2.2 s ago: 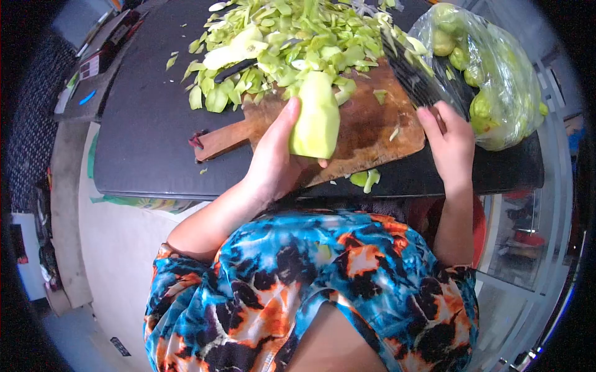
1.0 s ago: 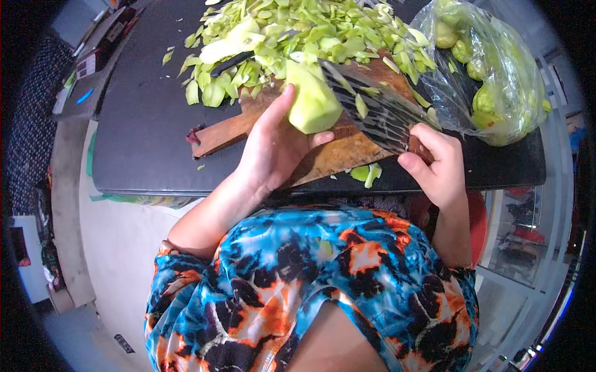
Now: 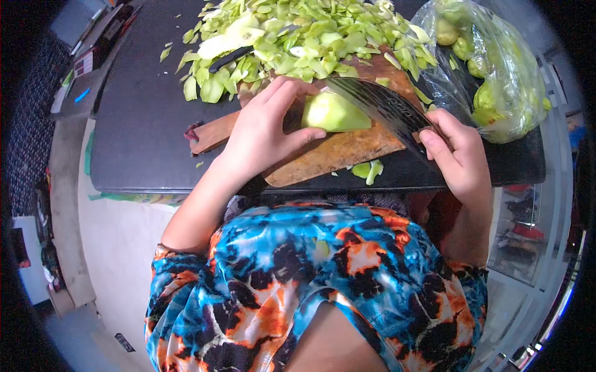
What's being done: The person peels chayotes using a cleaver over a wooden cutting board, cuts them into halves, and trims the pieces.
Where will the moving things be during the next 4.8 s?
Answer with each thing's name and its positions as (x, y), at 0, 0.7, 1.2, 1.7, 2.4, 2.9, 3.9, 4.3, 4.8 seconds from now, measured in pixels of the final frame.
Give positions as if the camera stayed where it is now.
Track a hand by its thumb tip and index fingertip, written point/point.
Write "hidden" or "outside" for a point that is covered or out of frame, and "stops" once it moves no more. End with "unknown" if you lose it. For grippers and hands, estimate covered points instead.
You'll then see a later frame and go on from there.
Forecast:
black striped cleaver with wooden handle: (386, 107) (398, 107) (409, 112) (441, 113) (380, 143) (386, 110) (375, 96) (347, 92) (352, 88)
peeled chayote: (333, 112) (329, 108) (359, 101) (366, 76) (342, 72) (338, 76) (322, 106) (322, 108) (329, 109)
left hand: (320, 138)/(310, 93) (333, 142)/(316, 95) (355, 126)/(349, 84) (369, 96)/(369, 80) (311, 50)/(359, 69) (317, 61)/(352, 73) (316, 128)/(302, 78) (312, 119)/(297, 85) (315, 116)/(310, 93)
right hand: (421, 135)/(424, 126) (439, 153)/(439, 152) (448, 153)/(447, 155) (461, 153)/(457, 150) (384, 190)/(416, 167) (384, 142)/(415, 143) (408, 130)/(412, 113) (381, 116)/(398, 110) (384, 102)/(401, 99)

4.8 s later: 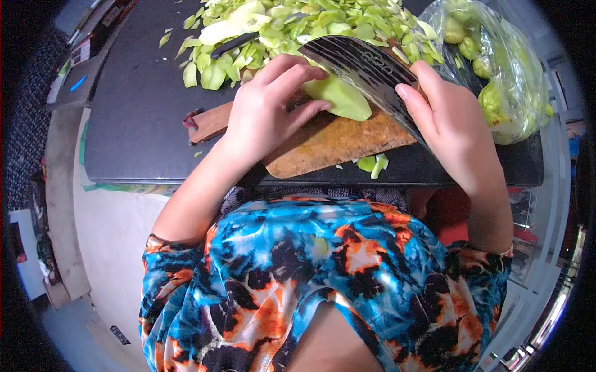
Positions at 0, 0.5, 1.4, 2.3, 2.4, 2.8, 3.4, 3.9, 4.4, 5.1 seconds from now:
black striped cleaver with wooden handle: (368, 74) (363, 80) (354, 77) (402, 17) (386, 21) (350, 51) (360, 56) (353, 59) (353, 66) (345, 67)
peeled chayote: (340, 97) (338, 99) (359, 118) (326, 31) (301, 11) (272, 7) (285, 18) stops
left hand: (324, 105)/(320, 78) (324, 107)/(320, 80) (351, 130)/(352, 97) (341, 58)/(313, 23) (314, 22)/(293, 12) (275, 6)/(280, 3) (265, 2)/(280, 0) (263, 5)/(282, 6) (273, 3)/(287, 3) (275, 11)/(283, 10)
right hand: (402, 91)/(419, 90) (393, 88)/(409, 91) (367, 86)/(377, 86) (429, 8)/(420, 17) (420, 14)/(408, 20) (388, 38)/(372, 9) (396, 52)/(375, 10) (390, 59)/(367, 16) (394, 62)/(368, 26) (380, 56)/(356, 23)

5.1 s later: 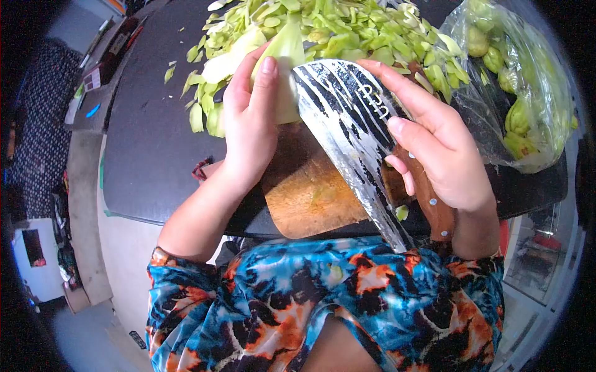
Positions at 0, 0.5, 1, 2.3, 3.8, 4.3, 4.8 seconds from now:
black striped cleaver with wooden handle: (354, 135) (344, 137) (355, 129) (372, 17) (408, 54) (403, 63) (382, 24)
peeled chayote: (284, 70) (277, 66) (283, 65) (448, 54) (465, 62) (458, 67) (483, 50)
left hand: (269, 61)/(281, 51) (259, 63)/(276, 53) (254, 60)/(270, 39) (336, 63)/(337, 19) (336, 81)/(335, 40) (344, 93)/(346, 52) (316, 62)/(303, 24)
right hand: (395, 121)/(366, 69) (385, 122)/(359, 71) (394, 110)/(365, 63) (454, 49)/(414, 34) (482, 30)/(457, 42) (469, 39)/(449, 59) (506, 37)/(477, 24)

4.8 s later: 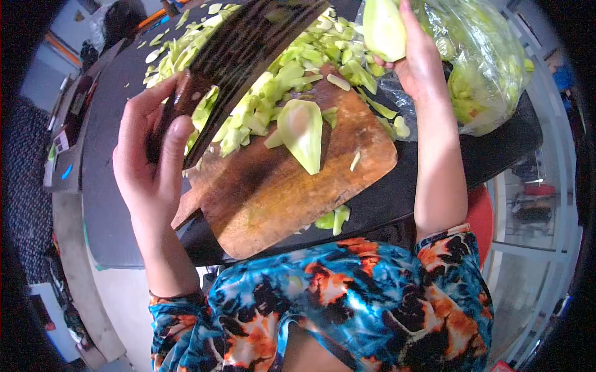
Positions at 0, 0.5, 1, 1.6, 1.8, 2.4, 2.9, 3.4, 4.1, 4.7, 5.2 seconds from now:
black striped cleaver with wooden handle: (237, 56) (261, 65) (261, 79) (263, 86) (255, 94) (271, 95) (287, 97) (293, 93) (296, 87) (316, 75) (353, 121)
peeled chayote: (385, 26) (361, 38) (355, 44) (357, 45) (350, 49) (354, 47) (367, 38) (379, 36) (388, 32) (418, 27) (415, 28)
left hand: (185, 117)/(174, 86) (197, 122)/(184, 83) (210, 128)/(197, 97) (210, 126)/(210, 97) (198, 126)/(201, 96) (212, 123)/(219, 98) (233, 126)/(240, 100) (247, 133)/(252, 106) (247, 136)/(247, 101) (261, 177)/(240, 122) (297, 206)/(296, 161)
right hand: (405, 1)/(374, 2) (385, 1)/(347, 3) (367, 8)/(342, 14) (373, 8)/(340, 10) (356, 14)/(337, 26) (362, 9)/(340, 26) (394, 5)/(361, 7) (421, 19)/outside (436, 17)/outside (456, 13)/outside (468, 12)/outside

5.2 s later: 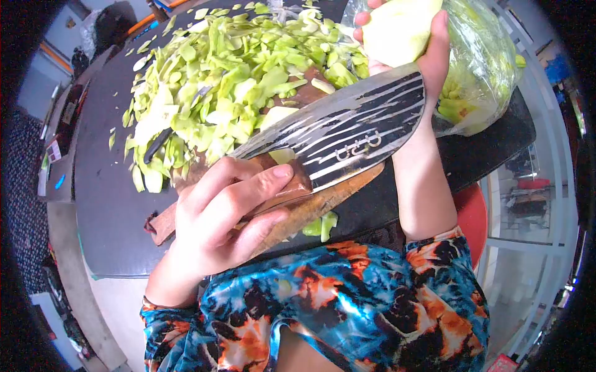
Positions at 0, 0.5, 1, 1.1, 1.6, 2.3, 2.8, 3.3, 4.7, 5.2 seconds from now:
black striped cleaver with wooden handle: (335, 130) (325, 129) (314, 123) (307, 122) (281, 122) (197, 89) (175, 106) stops
peeled chayote: (400, 30) (410, 31) (391, 32) (377, 33) (349, 46) (276, 70) (235, 144) (223, 160) (235, 133) (235, 140)
pale chayote seed core: hidden hidden hidden hidden hidden hidden (240, 153) (231, 172) (126, 94) (138, 120)
left hand: (283, 215)/(279, 172) (281, 211)/(272, 168) (272, 197)/(274, 157) (270, 192)/(272, 155) (258, 179)/(266, 148) (197, 113)/(189, 94) (197, 108)/(205, 115) (176, 115)/(190, 124) (135, 99)/(131, 84) (218, 143)/(209, 110)
right hand: (455, 11)/outside (460, 18)/(406, 1) (439, 11)/(382, 3) (422, 7)/(370, 7) (361, 15)/(334, 28) (294, 82)/(262, 73) (258, 155)/(220, 115) (247, 171)/(220, 132) (254, 126)/(237, 129) (240, 139)/(232, 121)

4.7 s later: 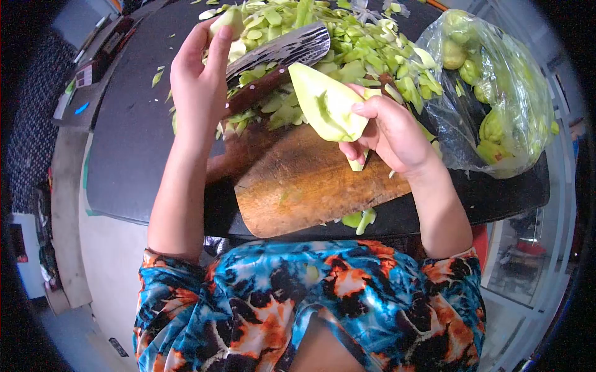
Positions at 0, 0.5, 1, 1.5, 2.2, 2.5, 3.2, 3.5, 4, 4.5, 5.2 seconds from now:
black striped cleaver with wooden handle: (272, 60) (272, 60) (272, 60) (272, 60) (273, 48) (329, 58) (282, 54) (290, 119) (414, 19) (351, 57) (406, 37)
peeled chayote: (328, 104) (325, 111) (314, 104) (184, 21) (214, 26) (231, 33) (276, 53) (306, 52) (321, 84) (296, 61) (313, 82)
pale chayote seed core: (226, 22) (228, 54) (228, 54) hidden hidden hidden hidden hidden hidden hidden hidden
left hand: (234, 31)/(229, 18) (307, 107)/(309, 74) (305, 98)/(285, 81) (179, 33)/(195, 23) (213, 31)/(231, 28) (231, 37)/(249, 32) (290, 61)/(299, 58) (288, 72)/(303, 43) (322, 91)/(327, 70) (303, 74)/(305, 52) (322, 94)/(325, 74)
right hand: (355, 103)/(326, 101) (336, 110)/(321, 93) (347, 93)/(334, 78) (312, 105)/(320, 80) (262, 66)/(281, 68) (358, 45)/(350, 47) (336, 120)/(351, 85) (329, 170)/(349, 137) (431, 58)/(438, 64) (379, 111)/(393, 102) (415, 68)/(423, 71)

